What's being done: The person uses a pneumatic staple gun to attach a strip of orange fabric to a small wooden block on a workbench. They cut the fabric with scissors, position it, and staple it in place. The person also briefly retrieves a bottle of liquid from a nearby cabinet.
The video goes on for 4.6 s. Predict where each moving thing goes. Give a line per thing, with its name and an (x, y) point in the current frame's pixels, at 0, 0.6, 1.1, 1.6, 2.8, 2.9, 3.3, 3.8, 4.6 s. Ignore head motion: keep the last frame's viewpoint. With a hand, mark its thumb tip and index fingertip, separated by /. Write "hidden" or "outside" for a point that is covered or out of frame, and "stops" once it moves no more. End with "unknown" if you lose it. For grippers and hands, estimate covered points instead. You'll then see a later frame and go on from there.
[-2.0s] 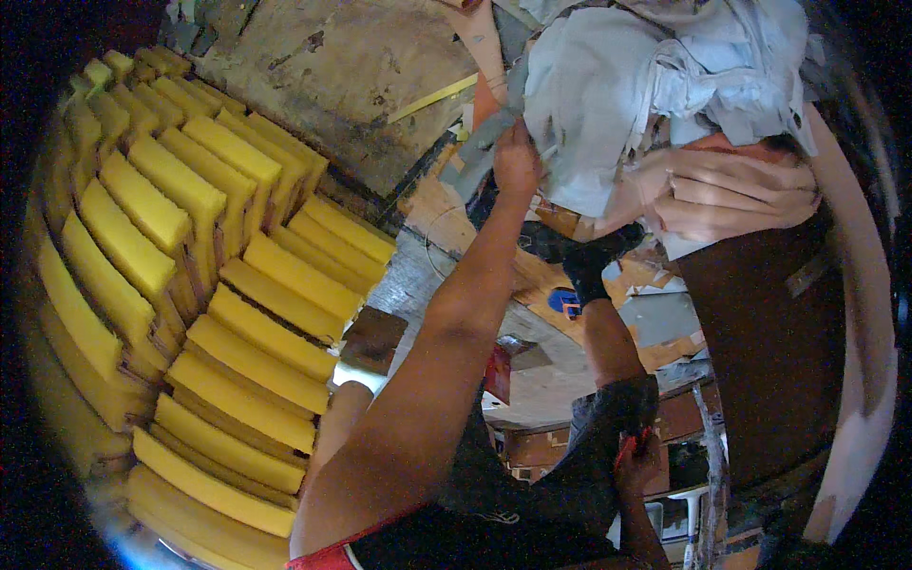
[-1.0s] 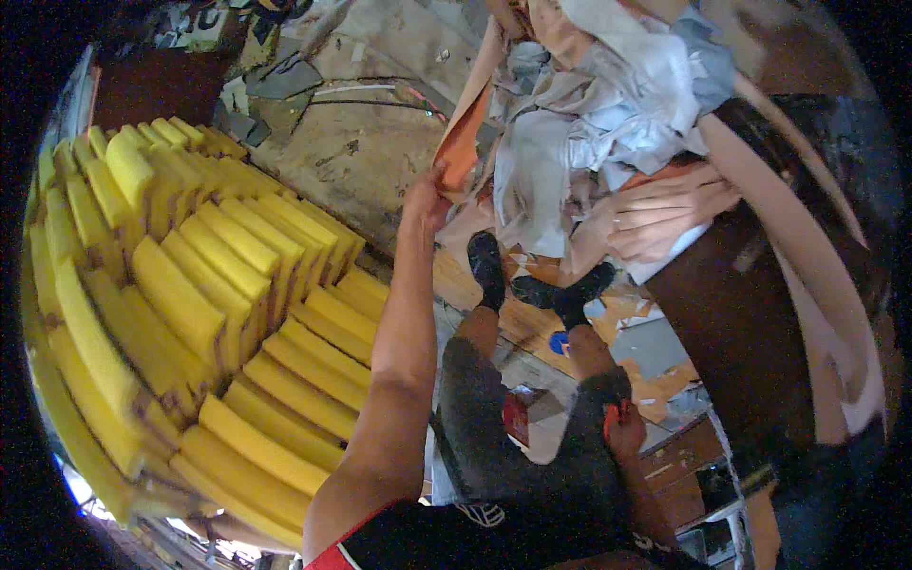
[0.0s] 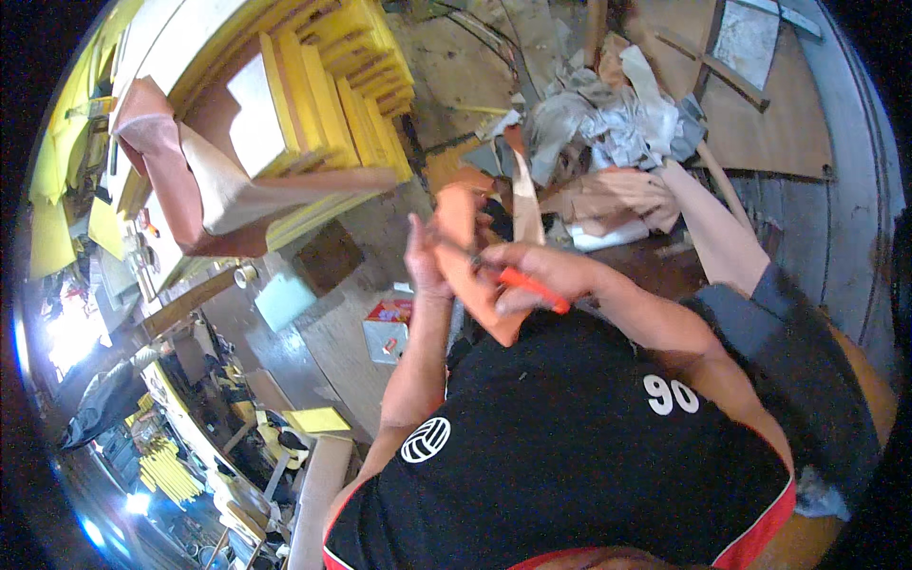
long orange fabric strip: (467, 256) (338, 498) (352, 493) (336, 525) (241, 474) (234, 470) (207, 427) (165, 386) (122, 336)
orange-handled scissors: (506, 274) (380, 363) (329, 450) (252, 443) (191, 445) (188, 438) (167, 394) (136, 340) (119, 323)
left hand: (409, 218)/(458, 198) outside unknown
right hand: (499, 314)/(485, 287) (392, 367)/(379, 357) (335, 447)/(321, 443) (256, 456)/(242, 441) (194, 450)/(187, 438) (189, 440)/(182, 433) (167, 394)/(165, 392) (138, 344)/(135, 337) (121, 327)/(122, 324)

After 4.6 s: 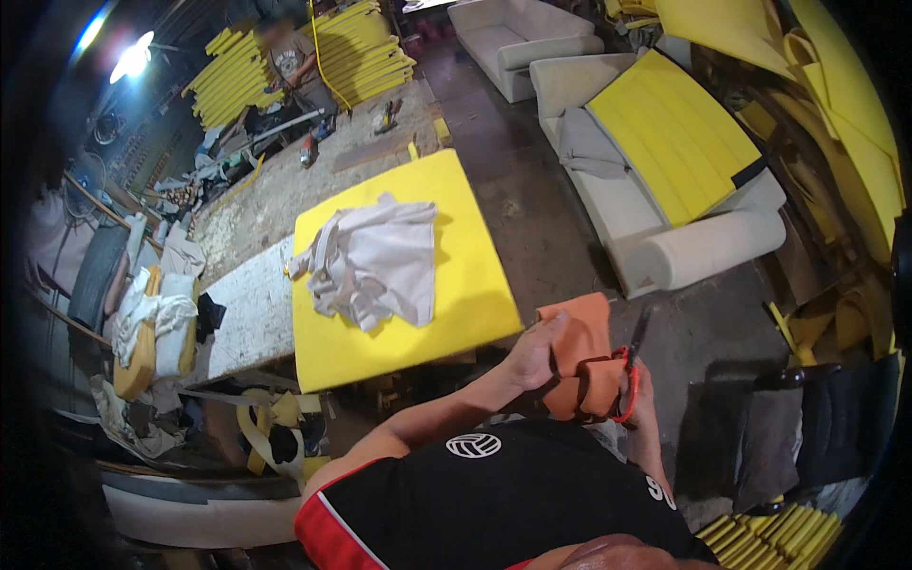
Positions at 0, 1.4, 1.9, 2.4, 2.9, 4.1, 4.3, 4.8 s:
long orange fabric strip: (584, 363) (505, 87) (467, 54) (389, 43) (360, 116) (364, 137) (347, 108) (375, 74)
orange-handled scissors: (630, 368) (593, 57) (489, 16) (397, 2) (368, 102) (377, 107) stops
blue pneumatic staple gun: (322, 130) (322, 130) (322, 130) (322, 130) (322, 130) (326, 132) (327, 117) (362, 148)
left hand: (560, 317)/(582, 317) (404, 124)/(402, 120) (416, 117)/(414, 118) (380, 115)/(376, 115) (363, 144)/(357, 150) (377, 141)/(378, 145) (363, 107)/(362, 111) (380, 76)/(379, 77)
right hand: (616, 374)/(617, 363) (588, 60)/(586, 61) (486, 17)/(484, 18) (393, 6)/(387, 5) (371, 103)/(367, 103) (329, 131)/(323, 134) (333, 119)/(330, 121) (369, 150)/(367, 155)

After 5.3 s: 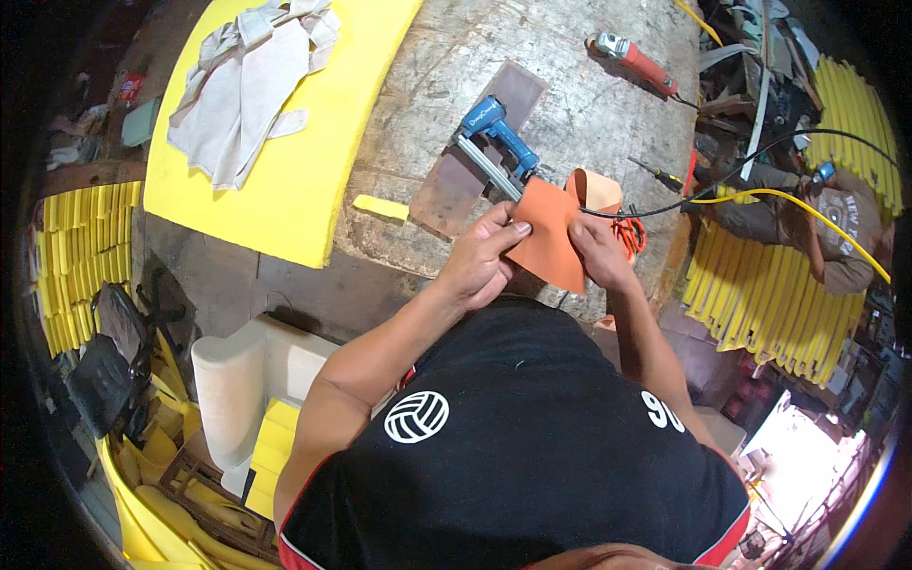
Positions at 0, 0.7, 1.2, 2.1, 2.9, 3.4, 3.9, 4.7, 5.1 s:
long orange fabric strip: (563, 228) (621, 225) (571, 211) (549, 221) (567, 245) (568, 242) (569, 256) (573, 268) (572, 270)
orange-handled scissors: (627, 232) (627, 232) (627, 232) (627, 232) (627, 232) (616, 224) (655, 356) (483, 296) (485, 280)
blue pneumatic staple gun: (494, 135) (491, 135) (480, 158) (479, 153) (490, 150) stops
left hand: (526, 225)/(535, 212) (517, 142)/(515, 150) (480, 178)/(482, 185) (490, 180)/(488, 190) (486, 167)/(473, 175) (482, 168)/(468, 169) (443, 180)/(443, 176) (447, 190)/(454, 188) (446, 194)/(456, 193)
right hand: (570, 217)/(555, 219) (671, 210)/(667, 200) (565, 177)/(556, 177) (516, 172)/(524, 163) (629, 282)/(632, 279) (619, 237)/(623, 234) (634, 344)/(645, 343) (487, 291)/(465, 309) (483, 271)/(465, 292)

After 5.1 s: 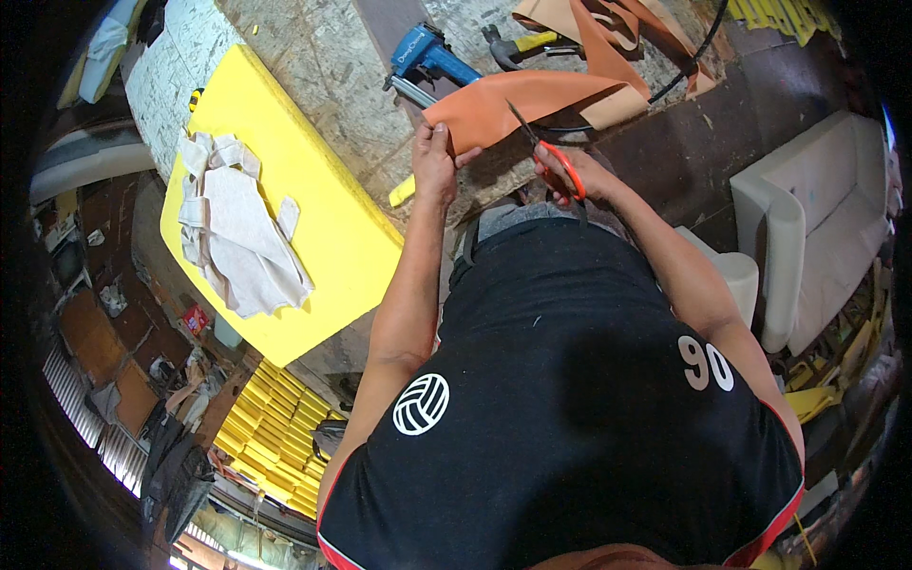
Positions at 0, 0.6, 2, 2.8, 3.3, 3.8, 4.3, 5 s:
long orange fabric strip: (606, 68) (597, 62) (588, 72) (539, 39) stops
orange-handled scissors: (547, 152) (531, 146) (515, 131) (577, 21) stops
blue pneumatic staple gun: (429, 60) (429, 60) (429, 60) (429, 60) (428, 62) (418, 71) (410, 73) (390, 62)
small square of orange fabric: hidden hidden hidden (478, 68) (494, 35) (472, 57) (477, 64) (490, 61)
left hand: (441, 124)/(449, 113) (432, 123)/(439, 115) (432, 136)/(440, 125) (486, 103)/(479, 75) (462, 79)/(458, 74) (456, 94)/(452, 83) (448, 99)/(454, 93) (439, 100)/(447, 100)
right hand: (538, 148)/(546, 178) (523, 139)/(533, 171) (504, 122)/(517, 158) (488, 84)/(489, 69) (500, 27)/(503, 28) (458, 61)/(464, 73) (467, 54)/(463, 74) (489, 49)/(493, 61)

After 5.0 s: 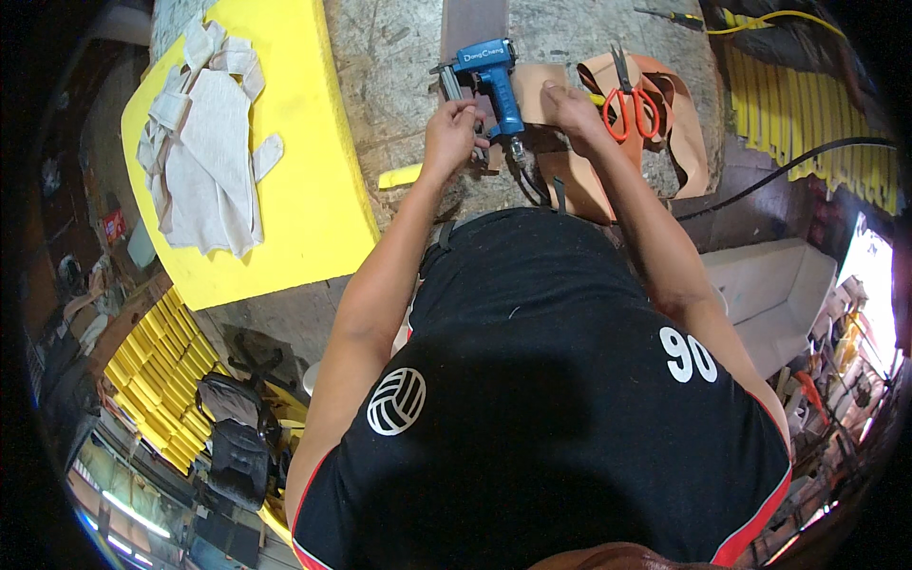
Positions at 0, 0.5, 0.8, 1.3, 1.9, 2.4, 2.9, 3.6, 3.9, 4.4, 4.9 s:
orange-handled scissors: (627, 97) (624, 90) (625, 91) (613, 139) (546, 164) (543, 164) (541, 158) (540, 158) (541, 153) (549, 149) (563, 131)
small square of orange fabric: (536, 94) (497, 116) (494, 119) (481, 107) (480, 96) (481, 100) (488, 109) (492, 119) (495, 123) (502, 126) (514, 122)
left hand: (477, 108)/(479, 109) (487, 118)/(494, 111) (488, 121)/(492, 111) (471, 114)/(472, 96) (471, 106)/(469, 81) (478, 111)/(474, 88) (487, 120)/(481, 92) (495, 130)/(492, 104) (499, 134)/(501, 113) (501, 137)/(504, 124) (505, 134)/(511, 120)
right hand: (544, 84)/(536, 95) (607, 95)/(617, 87) (624, 104)/(640, 98) (610, 136)/(605, 145) (539, 168)/(535, 182) (532, 173)/(540, 188) (530, 163)/(532, 179) (529, 164)/(533, 177) (529, 158)/(532, 171) (535, 149)/(537, 160) (551, 129)/(547, 141)

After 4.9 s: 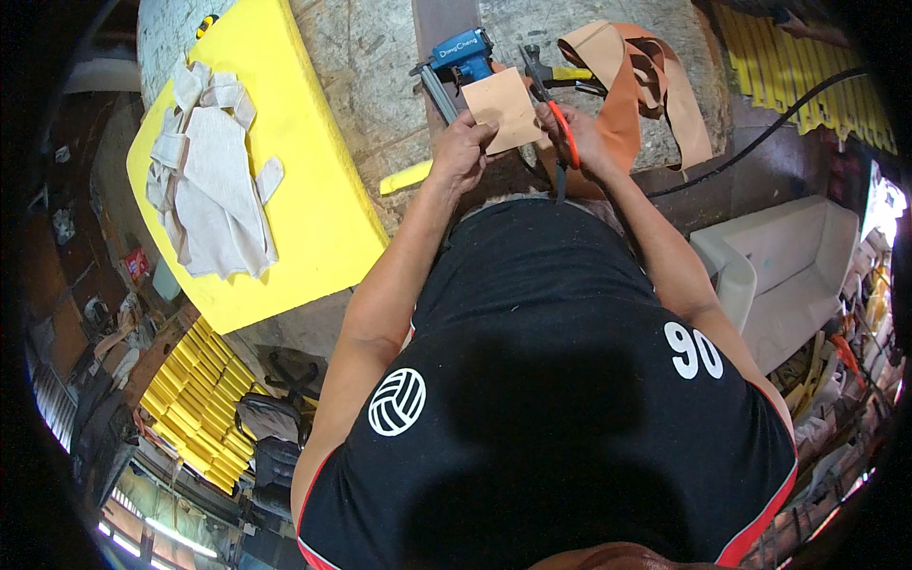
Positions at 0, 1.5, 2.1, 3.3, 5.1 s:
orange-handled scissors: (551, 110) (616, 63) stops
blue pneumatic staple gun: (460, 60) (459, 66) (434, 77) (442, 76) (447, 73)
small square of orange fabric: (502, 110) (509, 73) (496, 81) (485, 89) (482, 99)
left hand: (494, 122)/(499, 108) (485, 100)/(477, 89) (468, 109)/(466, 106) (473, 101)/(472, 110) (473, 102)/(469, 111)
right hand: (540, 110)/(540, 123) (511, 84)/(509, 85) (490, 94)/(488, 92) (490, 80)/(488, 85) (523, 73)/(530, 59)

